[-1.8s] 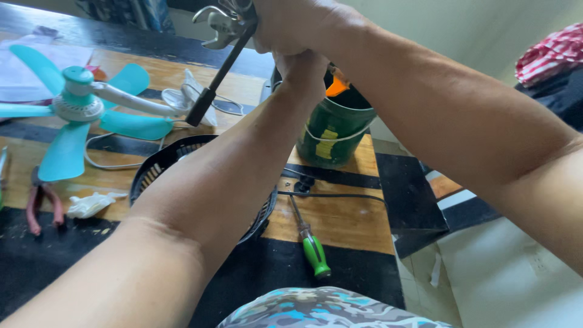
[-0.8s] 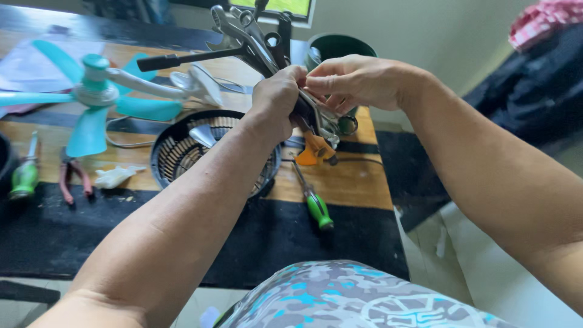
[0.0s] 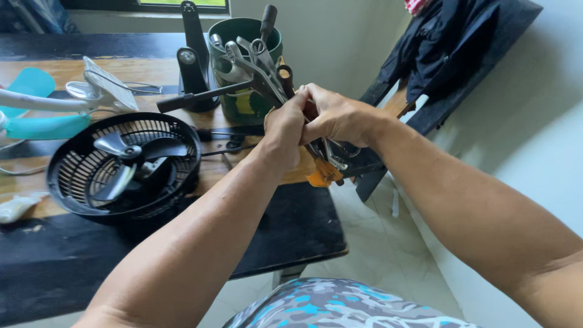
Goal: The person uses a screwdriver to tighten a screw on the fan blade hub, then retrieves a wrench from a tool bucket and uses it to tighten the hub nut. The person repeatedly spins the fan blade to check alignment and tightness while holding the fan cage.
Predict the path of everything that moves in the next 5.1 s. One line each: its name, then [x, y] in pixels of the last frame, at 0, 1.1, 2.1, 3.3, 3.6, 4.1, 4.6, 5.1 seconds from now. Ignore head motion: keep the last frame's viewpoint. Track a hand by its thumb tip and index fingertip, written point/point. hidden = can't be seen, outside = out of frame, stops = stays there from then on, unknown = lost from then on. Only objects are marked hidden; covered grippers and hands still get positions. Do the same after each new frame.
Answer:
green tool bucket: [240, 77] [240, 77] [274, 65] [268, 62] [267, 60] [269, 68] [266, 76] [262, 70]
large bundle of wrenches and tools: [282, 98] outside [284, 35] [257, 38] [268, 26] stops
L-shaped socket wrench: [218, 43] [218, 43] hidden [254, 23] [257, 17] [264, 11] [292, 9] [292, 9]
left hand: [304, 88]/[313, 102] outside/[295, 21] [263, 37]/[247, 33] [233, 42]/[228, 37] [233, 41]/[227, 37] [233, 42]/[228, 39] stops
right hand: [299, 144]/[293, 107] outside [256, 68]/[259, 66] [240, 83]/[247, 86] [248, 61]/[253, 63] [282, 66]/[280, 76] [272, 50]/[268, 55] outside

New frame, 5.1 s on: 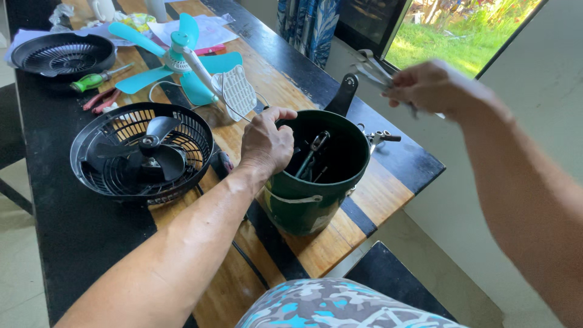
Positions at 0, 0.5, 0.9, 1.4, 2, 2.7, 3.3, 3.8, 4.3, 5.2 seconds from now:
bunch of small silver wrenches: [383, 80] [376, 178] [370, 181] [367, 187] stops
L-shaped socket wrench: [312, 153] [312, 153] [315, 159] [303, 139] [294, 138] [283, 141] [290, 139] [286, 138] [286, 139] hidden
silver open-end wrench: hidden hidden hidden [313, 173] [313, 173] hidden hidden hidden [318, 170] [314, 104]
left hand: [284, 128]/[292, 117] [304, 151]/[299, 139] [329, 154]/[308, 128] [300, 148]/[293, 142] [295, 145]/[290, 141] [290, 145]/[287, 141] [289, 148]/[289, 141] [285, 151]/[287, 141] [286, 151]/[289, 142] [314, 114]/[304, 127]
right hand: [388, 100]/[391, 106] [376, 174]/[375, 178] [367, 173]/[371, 178] [368, 174]/[371, 179] [344, 132]/[342, 126] [314, 172]/[316, 173] [351, 151]/[350, 154] [333, 167]/[330, 168] [322, 159]/[323, 164] [328, 150]/[325, 137]

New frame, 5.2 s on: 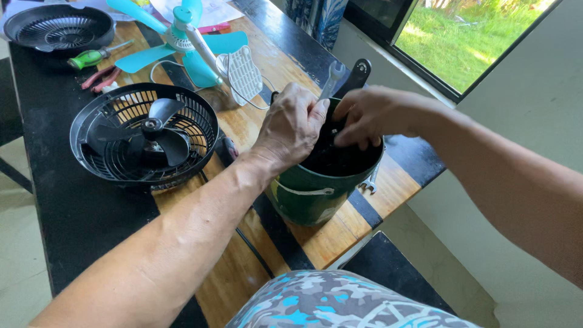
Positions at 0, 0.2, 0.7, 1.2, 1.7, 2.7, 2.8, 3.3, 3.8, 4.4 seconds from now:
green tool bucket: [325, 169] [325, 169] [325, 169] [325, 169] [325, 169] [325, 169] [325, 169] [325, 169] [325, 159] [321, 155]
L-shaped socket wrench: hidden hidden hidden [288, 135] [288, 135] [288, 135] [288, 135] [288, 135] [301, 113] [287, 125]
silver open-end wrench: [328, 89] [327, 89] [321, 80] [436, 105] [394, 164] hidden hidden [379, 172] stops
T-handle socket wrench: hidden hidden [386, 75] [416, 153] [410, 158] [409, 157] [412, 157] hidden hidden hidden
left hand: [328, 100]/[315, 114] [325, 102]/[314, 112] [319, 93]/[310, 109] [421, 144]/[415, 135] [413, 187]/[405, 190] [392, 183]/[385, 168] [393, 186]/[387, 168] [402, 132]/[397, 119] [301, 120]/[300, 104] [283, 127]/[290, 108]
right hand: [339, 139]/[336, 125] [342, 165]/[335, 160] [427, 50]/[430, 48] [441, 155]/[438, 161] [429, 168]/[425, 172] [418, 174]/[417, 172] [418, 174]/[417, 175] [390, 141]/[387, 139] [364, 140]/[371, 116] [360, 132]/[364, 111]

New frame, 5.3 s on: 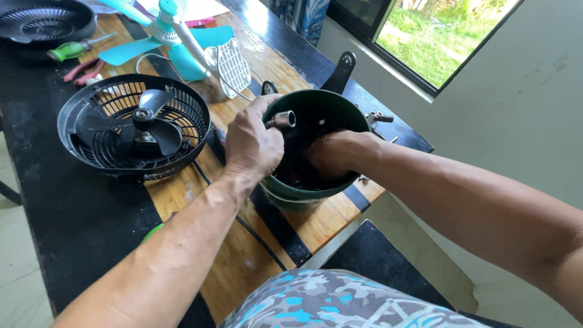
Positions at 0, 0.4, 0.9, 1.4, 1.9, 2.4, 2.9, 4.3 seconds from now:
green tool bucket: [314, 150] [314, 149] [318, 150] [307, 154] [308, 154] [307, 152] [308, 152] [303, 159]
L-shaped socket wrench: [280, 121] [284, 118] [286, 120] [285, 111] [291, 108] [290, 106] [292, 106] [289, 113]
red-handled tool and wrench bunch: hidden hidden hidden [323, 139] [399, 87] [397, 152] [378, 156] hidden
left hand: [275, 124]/[285, 98] [277, 122]/[284, 97] [278, 122]/[281, 98] [280, 115]/[279, 96] [280, 117]/[280, 97] [280, 116]/[281, 96] [282, 115]/[281, 97] [269, 101]/[274, 95]
right hand: [323, 166]/[323, 167] [317, 166]/[323, 165] [292, 173]/[298, 182] [336, 130]/[334, 136] [431, 81]/[427, 89] [400, 162]/[397, 152] [374, 162]/[367, 167] [286, 130]/[290, 135]

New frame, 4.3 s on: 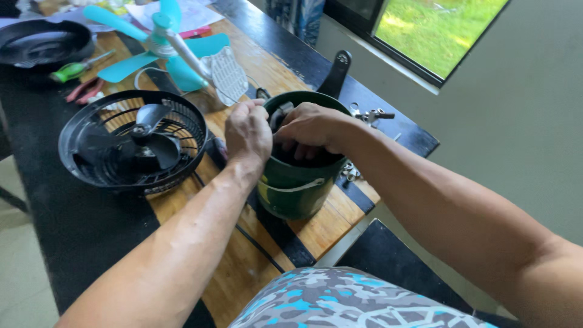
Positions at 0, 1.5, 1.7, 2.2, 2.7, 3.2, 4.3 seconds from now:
L-shaped socket wrench: [279, 118] [387, 179] [382, 184] [381, 179] [383, 177] [374, 180] [374, 180]
left hand: [258, 108]/[263, 103] [262, 109]/[267, 106] [262, 109]/[266, 106] [262, 109]/[266, 107] [268, 112]/[270, 109] [264, 117]/[269, 110] [251, 139]/[259, 120]
right hand: [276, 135]/[281, 140] [395, 157]/[394, 164] [387, 163]/[389, 169] [387, 157]/[388, 163] [386, 147]/[389, 154] [358, 96]/[358, 94] [297, 171]/[290, 174]

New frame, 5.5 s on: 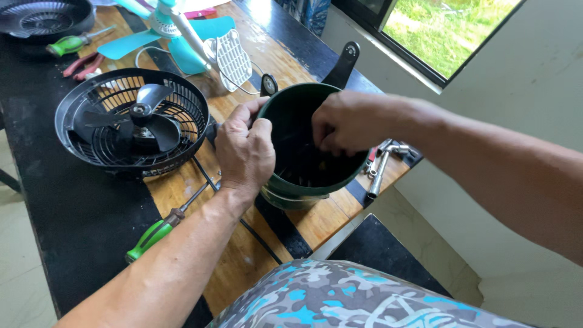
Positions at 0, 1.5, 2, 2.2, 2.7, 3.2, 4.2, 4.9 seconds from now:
black hex key set: hidden [304, 98] [384, 85] [377, 119] hidden hidden hidden hidden
bunch of dark long wrenches: [311, 142] [311, 142] [311, 142] [311, 142] [311, 142] [348, 126] [427, 91] [381, 135]
left hand: [261, 116]/[269, 101] [266, 111]/[273, 100] [269, 110]/[277, 100] [267, 111]/[277, 100] [272, 112]/[281, 99] [268, 114]/[277, 100] [273, 108]/[279, 101] [272, 108]/[277, 101]
right hand: [326, 147]/[323, 149] [319, 102]/[316, 90] [401, 79]/[397, 83] [371, 120]/[371, 122] [391, 84]/[386, 82] [304, 159]/[300, 154] [425, 89]/[418, 96] [386, 164]/[385, 155]

